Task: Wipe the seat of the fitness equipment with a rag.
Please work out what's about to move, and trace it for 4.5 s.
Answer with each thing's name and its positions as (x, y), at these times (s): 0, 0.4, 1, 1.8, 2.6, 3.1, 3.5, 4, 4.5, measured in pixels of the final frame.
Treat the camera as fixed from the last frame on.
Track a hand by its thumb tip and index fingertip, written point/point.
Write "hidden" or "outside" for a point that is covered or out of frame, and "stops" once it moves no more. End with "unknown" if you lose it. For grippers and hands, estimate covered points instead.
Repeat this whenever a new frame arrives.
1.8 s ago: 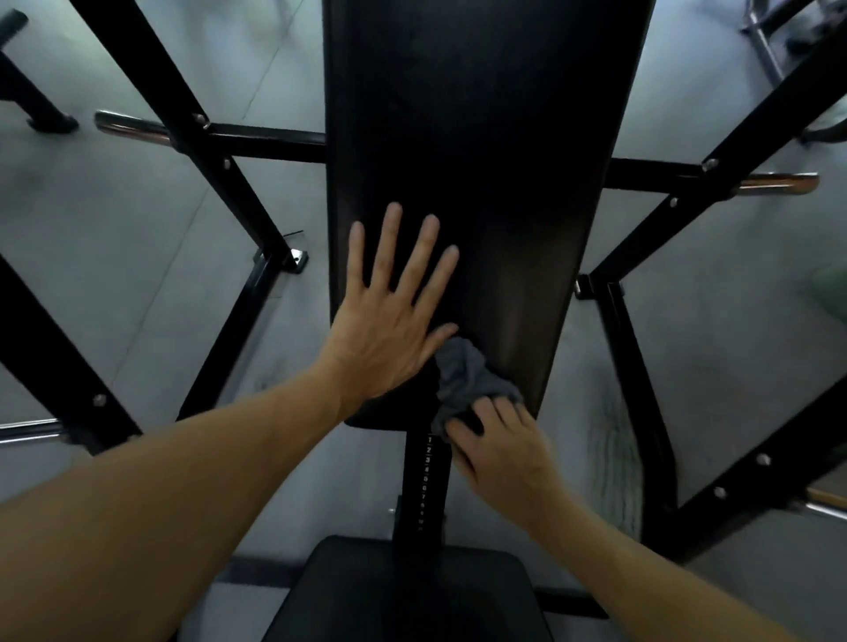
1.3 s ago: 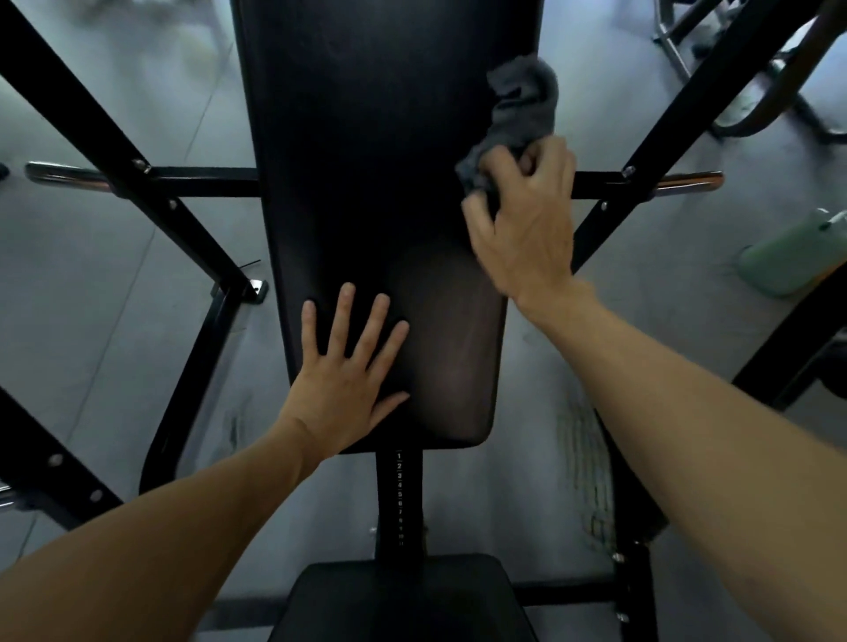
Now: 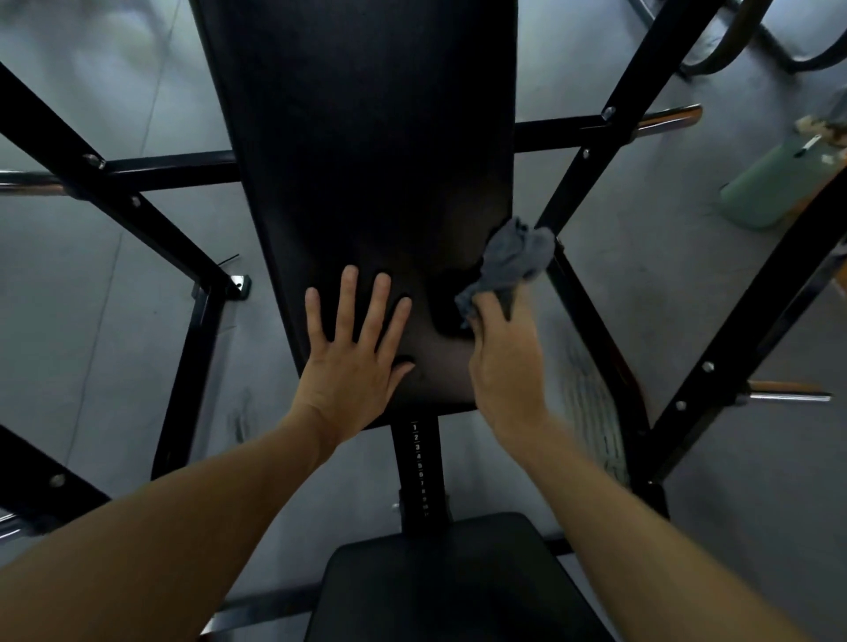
grey cleaning rag: (507, 265) (428, 394) (382, 567) (311, 581) (316, 575) (371, 548) (441, 523) (361, 577) (553, 574)
left hand: (410, 358)/(394, 291) (381, 432)/(395, 378) (323, 630)/(326, 581) outside/(309, 625) outside/(313, 639) outside outside outside outside
right hand: (477, 314)/(475, 300) (417, 454)/(410, 427) (385, 629)/(393, 621) (309, 596)/(300, 567) (322, 586)/(326, 572) (359, 573)/(345, 542) (453, 555)/(430, 521) (354, 613)/(344, 608) (605, 638)/(552, 579)

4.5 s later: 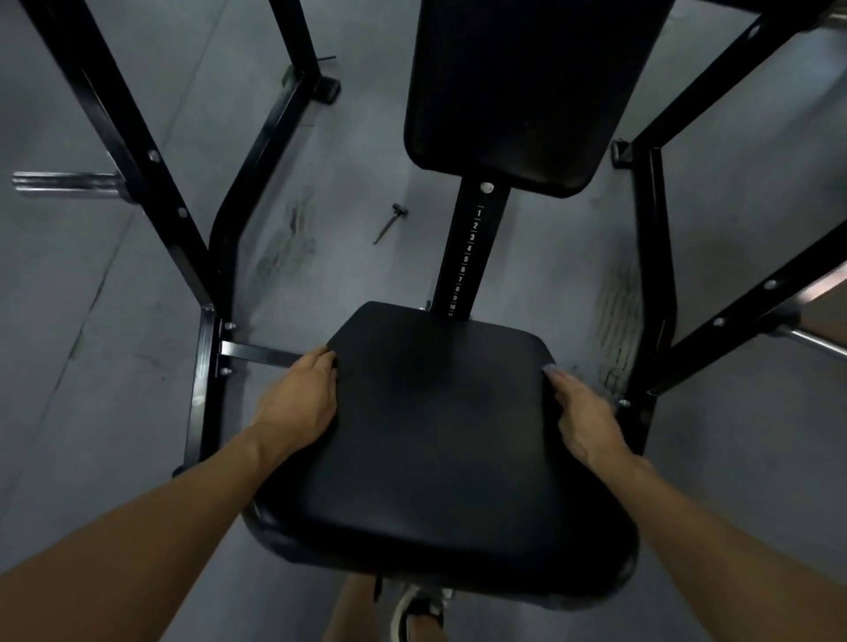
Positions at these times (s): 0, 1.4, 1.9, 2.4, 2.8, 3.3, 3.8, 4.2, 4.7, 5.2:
grey cleaning rag: (556, 375) (449, 396) (249, 443) (392, 493) (340, 523) (450, 488) (497, 452) (561, 437) (555, 501) (628, 458)
left hand: (331, 369)/(331, 349) (251, 429)/(278, 405) (171, 453)/(215, 453) (215, 457)/(245, 445) (270, 443)/(287, 424) (343, 433)/(345, 399) (386, 451)/(372, 408) (394, 456)/(391, 408) (410, 461)/(408, 412) (496, 488)/(488, 425)
right hand: (583, 428)/(552, 380) (469, 437)/(438, 391) (225, 484)/(197, 479) (389, 543)/(389, 498) (379, 590)/(334, 575) (357, 533)/(366, 483) (469, 494)/(482, 464) (564, 468)/(565, 450) (555, 544)/(548, 514) (611, 468)/(605, 464)

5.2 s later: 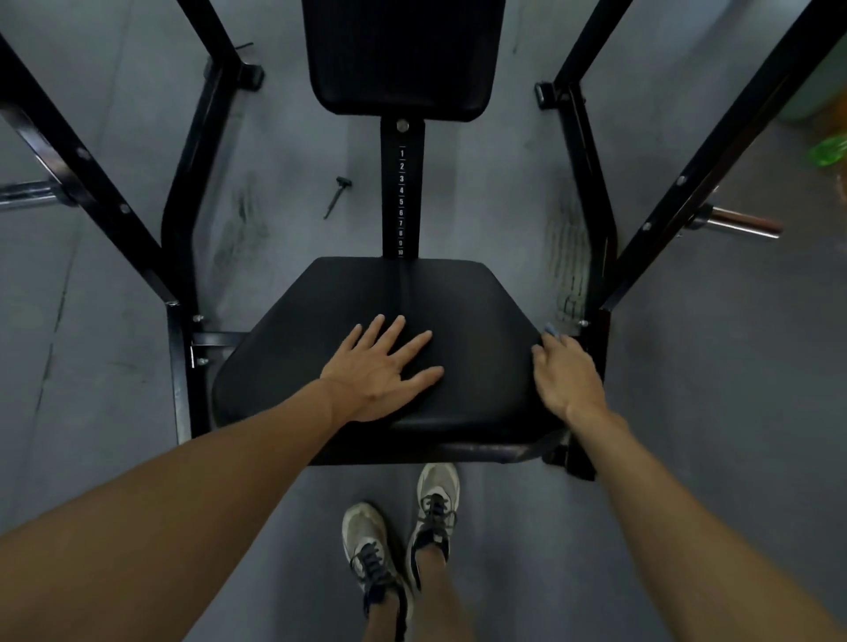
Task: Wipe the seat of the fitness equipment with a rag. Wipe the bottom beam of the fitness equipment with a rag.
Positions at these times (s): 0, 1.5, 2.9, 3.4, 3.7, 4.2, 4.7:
grey cleaning rag: (556, 335) (424, 428) hidden hidden hidden hidden hidden
left hand: (437, 369)/(429, 328) (275, 421)/(260, 377) unknown
right hand: (541, 344)/(540, 348) (446, 472)/(404, 433) unknown

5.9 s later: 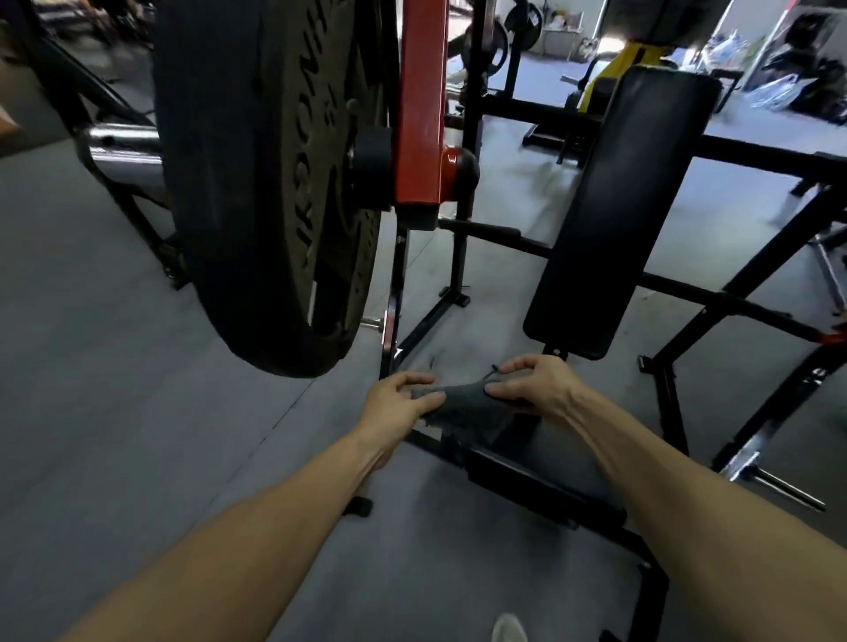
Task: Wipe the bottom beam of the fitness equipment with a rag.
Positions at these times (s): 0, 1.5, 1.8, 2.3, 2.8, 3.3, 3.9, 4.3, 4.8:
grey cleaning rag: (467, 408) (365, 482) (367, 483) (404, 421) (407, 431) (439, 446) (480, 464) (474, 462) (523, 502)
left hand: (449, 395)/(437, 381) (355, 466)/(348, 466) (359, 467)/(351, 463) (377, 435)/(375, 422) (386, 443)/(380, 421) (389, 455)/(391, 429) (416, 462)/(425, 438) (437, 474)/(448, 447) (464, 469)/(461, 452)
right hand: (483, 394)/(499, 379) (375, 463)/(373, 466) (374, 470)/(371, 477) (398, 432)/(402, 430) (397, 438)/(402, 420) (433, 455)/(435, 438) (482, 480)/(477, 463) (474, 474)/(470, 464) (524, 508)/(521, 499)

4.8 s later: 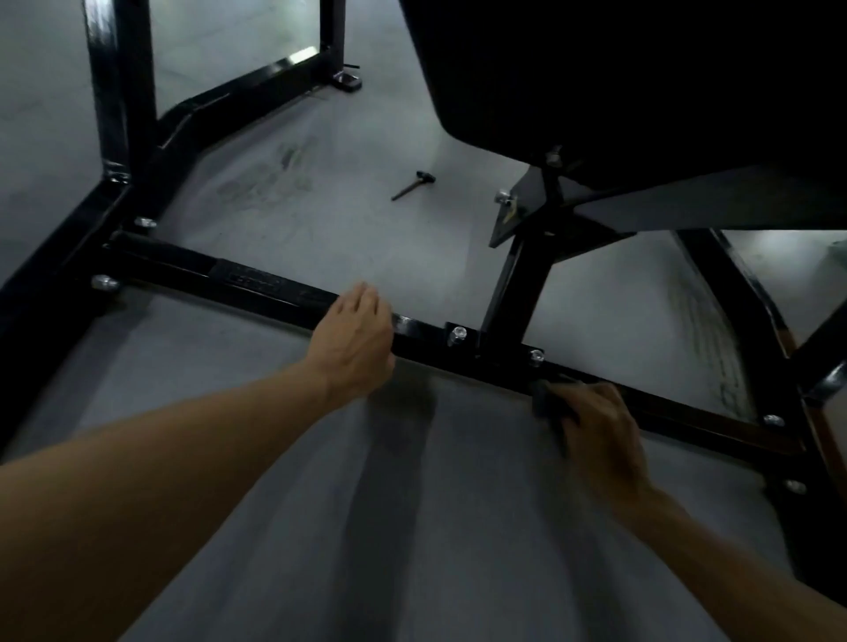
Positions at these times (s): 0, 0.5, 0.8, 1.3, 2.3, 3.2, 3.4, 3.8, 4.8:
grey cleaning rag: (553, 404) (516, 338) (540, 270) (511, 332) (576, 354) (681, 421) (635, 398) (727, 430) (765, 442)
left hand: (388, 345)/(377, 306) (494, 340)/(489, 315) (502, 273)/(507, 259) (499, 352)/(509, 328) (545, 386)/(552, 369) (554, 421)/(589, 374) (576, 420)/(594, 370) (589, 441)/(613, 383) (620, 457)/(636, 387)
right hand: (558, 418)/(548, 397) (523, 358)/(532, 344) (560, 271)/(556, 279) (541, 340)/(531, 346) (587, 385)/(607, 382) (702, 440)/(709, 425) (605, 401)/(598, 379) (716, 442)/(715, 410) (752, 450)/(740, 412)

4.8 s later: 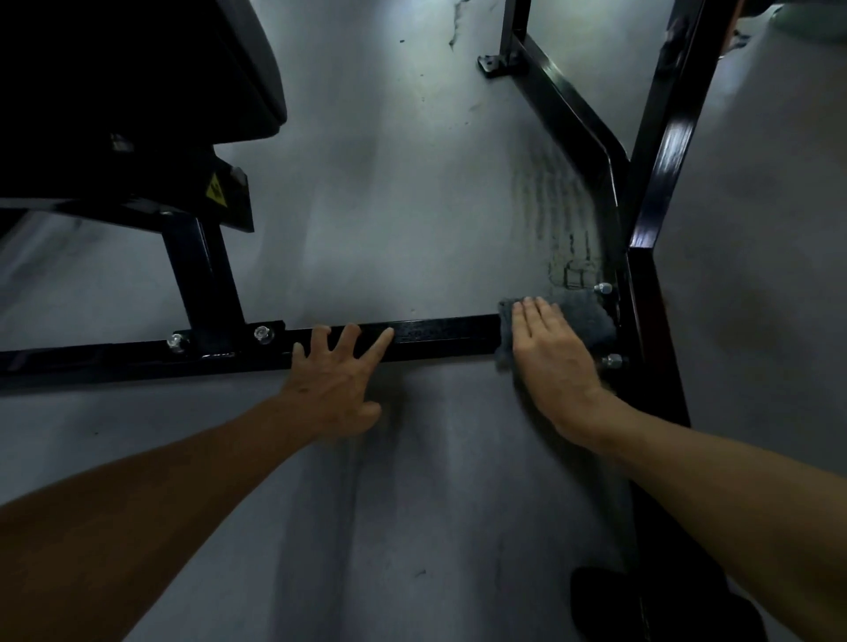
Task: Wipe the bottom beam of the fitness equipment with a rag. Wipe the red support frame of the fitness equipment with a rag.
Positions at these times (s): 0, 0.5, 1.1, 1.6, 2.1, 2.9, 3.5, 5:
grey cleaning rag: (559, 326) (504, 329) (609, 332) (592, 449) (610, 572) (517, 597) outside hidden
left hand: (378, 403)/(386, 323) (399, 392)/(389, 326) (449, 407)/(461, 337) (499, 487)/(534, 426) (514, 593)/(591, 542) (494, 606)/(484, 574) outside unknown
right hand: (543, 340)/(531, 300) (488, 343)/(478, 313) (612, 349)/(603, 338) (587, 467)/(583, 470) (594, 624)/(599, 589) (533, 570)/(542, 560) outside unknown

